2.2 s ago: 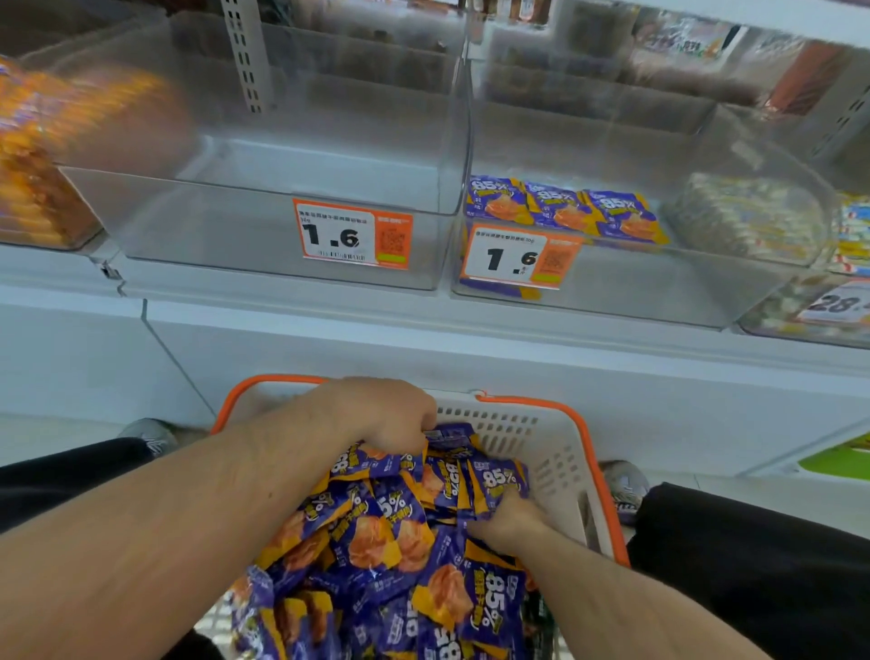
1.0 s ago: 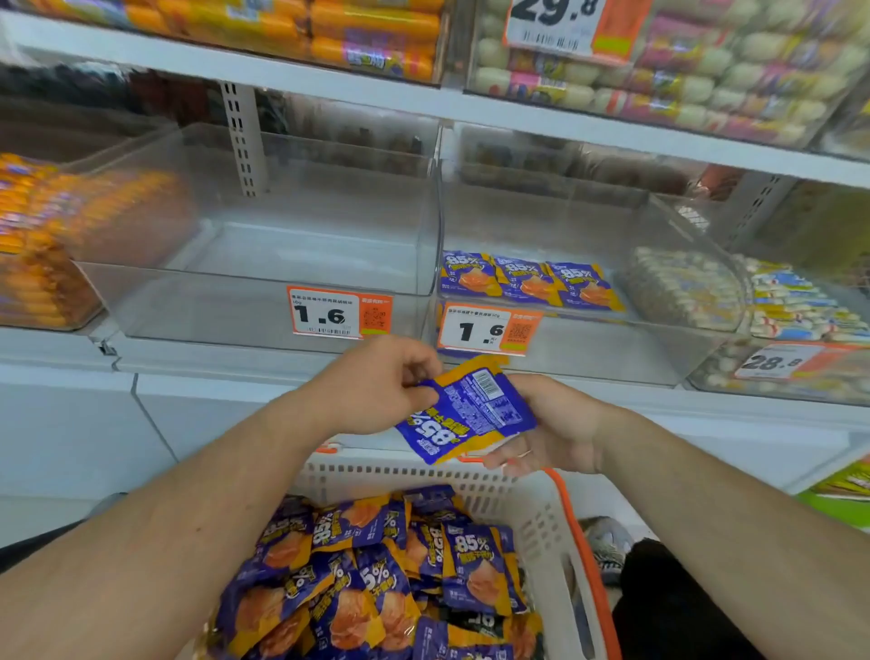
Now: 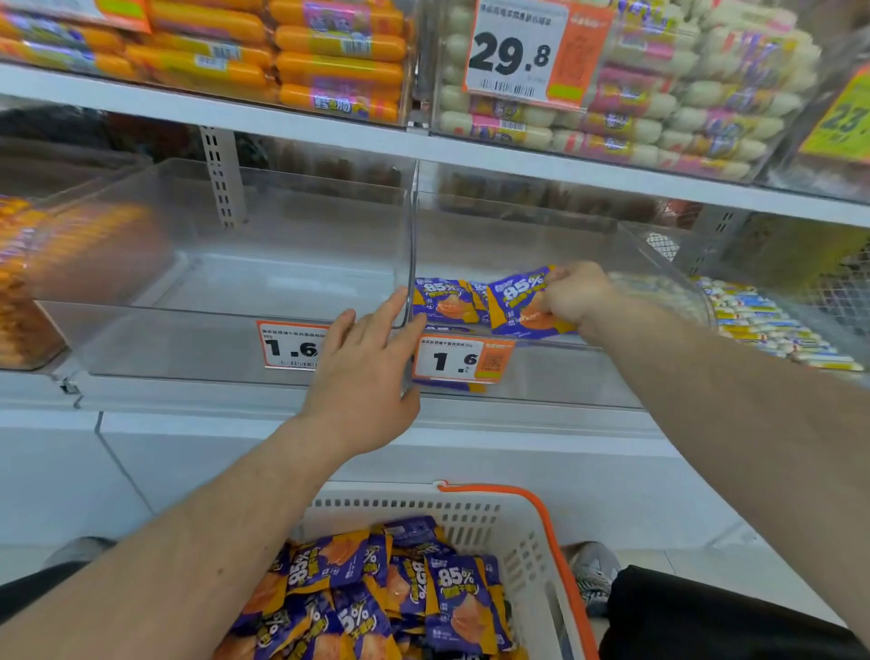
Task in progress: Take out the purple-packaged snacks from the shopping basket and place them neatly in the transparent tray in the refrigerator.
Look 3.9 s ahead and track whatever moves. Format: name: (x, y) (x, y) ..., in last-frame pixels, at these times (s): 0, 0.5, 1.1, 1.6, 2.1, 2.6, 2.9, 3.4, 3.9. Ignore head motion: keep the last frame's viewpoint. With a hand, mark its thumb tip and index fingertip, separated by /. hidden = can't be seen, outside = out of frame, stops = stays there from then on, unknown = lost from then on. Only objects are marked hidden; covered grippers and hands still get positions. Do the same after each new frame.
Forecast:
purple snack packet: (527, 305) (528, 371) stops
purple snack packet: (462, 603) (462, 603) (462, 603) (462, 603) (459, 585) (469, 624) (433, 521) (476, 448) (495, 361)
left hand: (414, 389)/(419, 310) (415, 389)/(421, 308) (413, 390)/(420, 309) (422, 445)/(435, 420) (380, 533)/(366, 537) (394, 527)/(397, 511) (408, 516)/(418, 477) (438, 426)/(445, 419) (431, 343)/(414, 264)
right hand: (533, 312)/(536, 294) (533, 361)/(542, 364) (520, 356)/(526, 356) (494, 340)/(491, 332) (435, 642)/(462, 579) (455, 569)/(452, 570) (457, 484)/(459, 495) (445, 404)/(442, 456) (488, 363)/(464, 368)

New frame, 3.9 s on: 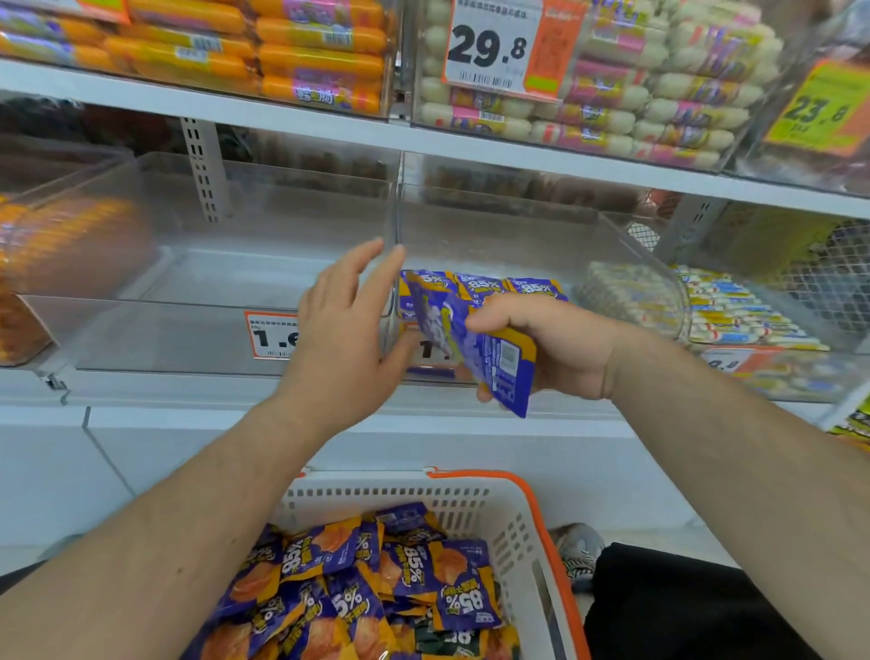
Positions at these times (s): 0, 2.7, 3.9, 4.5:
purple snack packet: (476, 343) (577, 361) stops
purple snack packet: (462, 582) (462, 582) (455, 568) (416, 517)
left hand: (416, 330)/(398, 253) (411, 390)/(414, 300) (377, 521)/(366, 523) (396, 418)/(389, 432)
right hand: (470, 346)/(449, 353) (570, 309)/(580, 315) (434, 624)/(450, 609) (455, 453)/(446, 458)

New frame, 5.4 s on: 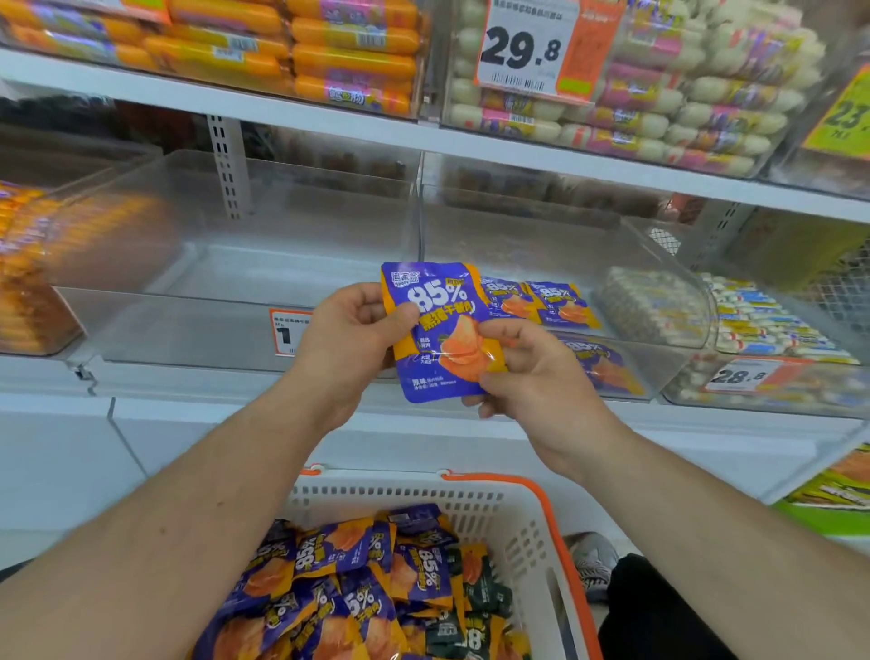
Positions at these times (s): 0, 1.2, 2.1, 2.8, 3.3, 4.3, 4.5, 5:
purple snack packet: (442, 331) (450, 288) stops
purple snack packet: (415, 520) (415, 520) (415, 520) (415, 520) (417, 519) (422, 432) (436, 391) (482, 293)
left hand: (411, 302)/(411, 298) (408, 326)/(423, 298) (407, 338)/(422, 303) (389, 501)/(384, 505) (388, 498)/(389, 491) (428, 395)/(424, 389) (447, 351)/(443, 354) (430, 339)/(411, 275)
right hand: (474, 376)/(474, 333) (458, 299)/(469, 292) (453, 312)/(461, 302) (445, 421)/(444, 423) (429, 537)/(431, 515) (485, 362)/(456, 395) (474, 337)/(451, 397) (505, 327)/(482, 263)

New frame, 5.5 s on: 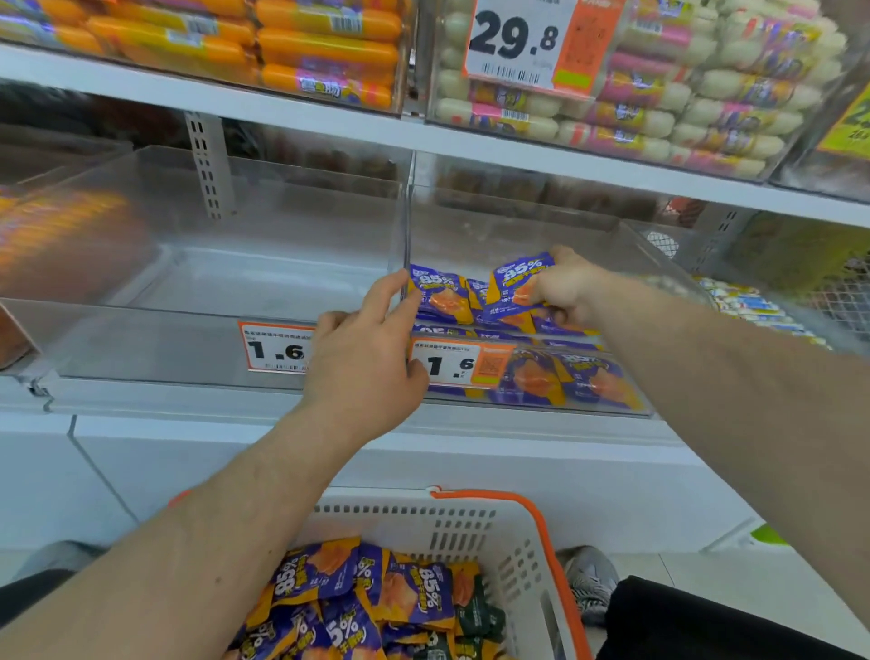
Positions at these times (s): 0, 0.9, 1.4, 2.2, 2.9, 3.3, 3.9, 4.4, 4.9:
purple snack packet: (517, 288) (495, 299) stops
purple snack packet: (415, 592) (415, 592) (415, 592) (408, 595) (425, 475) (500, 347) (565, 281) (554, 305) (552, 306)
left hand: (415, 368)/(417, 295) (409, 372)/(408, 311) (449, 403)/(471, 350) (359, 538)/(347, 542) (407, 468)/(419, 457) (466, 343)/(449, 359) (434, 386)/(427, 294) (420, 393)/(416, 332) (437, 385)/(429, 308)
right hand: (527, 299)/(547, 254) (491, 325)/(512, 300) (511, 275)/(514, 264) (419, 655)/(416, 568) (462, 478)/(446, 478) (539, 350)/(506, 356) (575, 288)/(578, 278) (556, 313)/(579, 316) (557, 324)/(572, 327)

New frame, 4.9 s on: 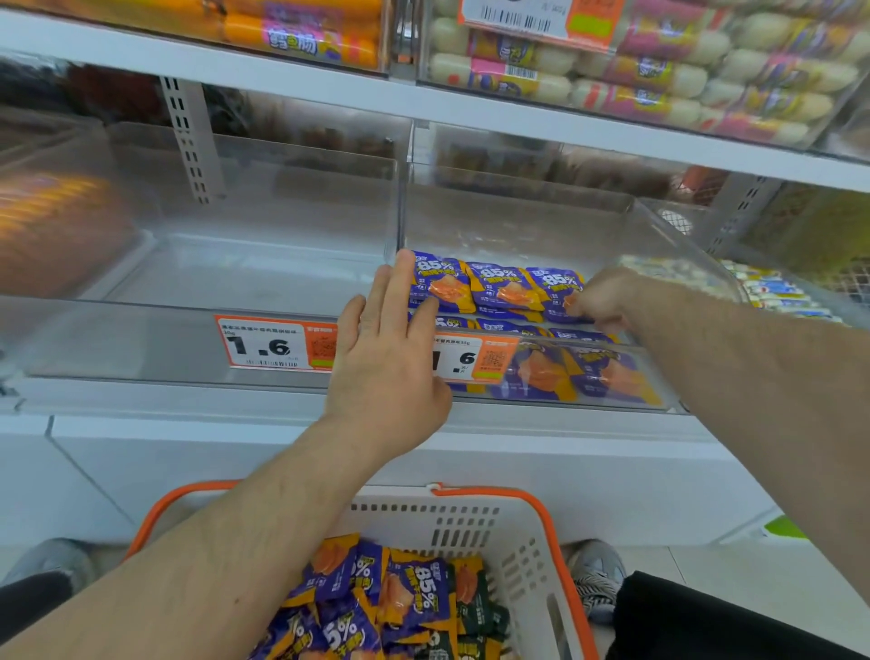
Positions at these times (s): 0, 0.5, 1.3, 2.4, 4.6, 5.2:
purple snack packet: (416, 591) (416, 591) (413, 590) (437, 421) (436, 384) (436, 384)
purple snack packet: hidden hidden hidden (386, 641) (386, 641) (403, 607)
left hand: (436, 381)/(427, 297) (432, 478)/(447, 452) (378, 535)/(386, 520) (429, 402)/(416, 409) (392, 384)/(415, 363) (354, 530)/(353, 519)
right hand: (565, 312)/(582, 315) (505, 308)/(503, 310) outside/(405, 566) (491, 421)/(490, 433) (475, 277)/(476, 283) (387, 593)/(394, 601)

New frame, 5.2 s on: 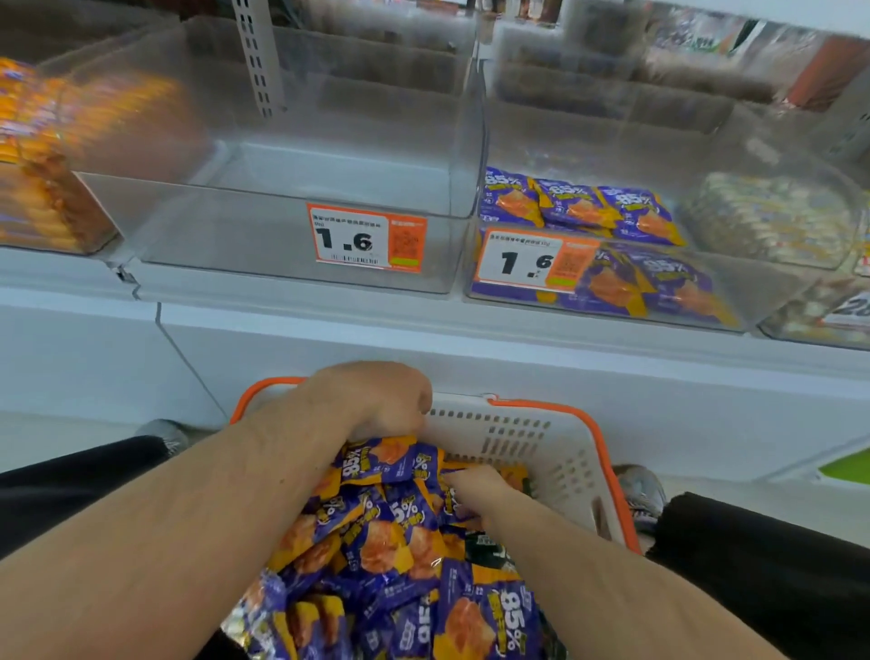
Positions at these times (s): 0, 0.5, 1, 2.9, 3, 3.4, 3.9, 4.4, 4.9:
purple snack packet: (459, 493) (449, 478) (505, 430) hidden (607, 287) (608, 285) (613, 280) stops
left hand: (423, 419)/(419, 412) (427, 415)/(434, 396) (466, 382)/(448, 377) (478, 293)/(484, 192) (477, 293)/(483, 193) (478, 299)/(483, 200) (430, 433)/(423, 421) (432, 424)/(440, 402) (442, 414)/(453, 392)
right hand: (443, 483)/(450, 489) (462, 462)/(455, 469) (527, 403)/(520, 406) unknown

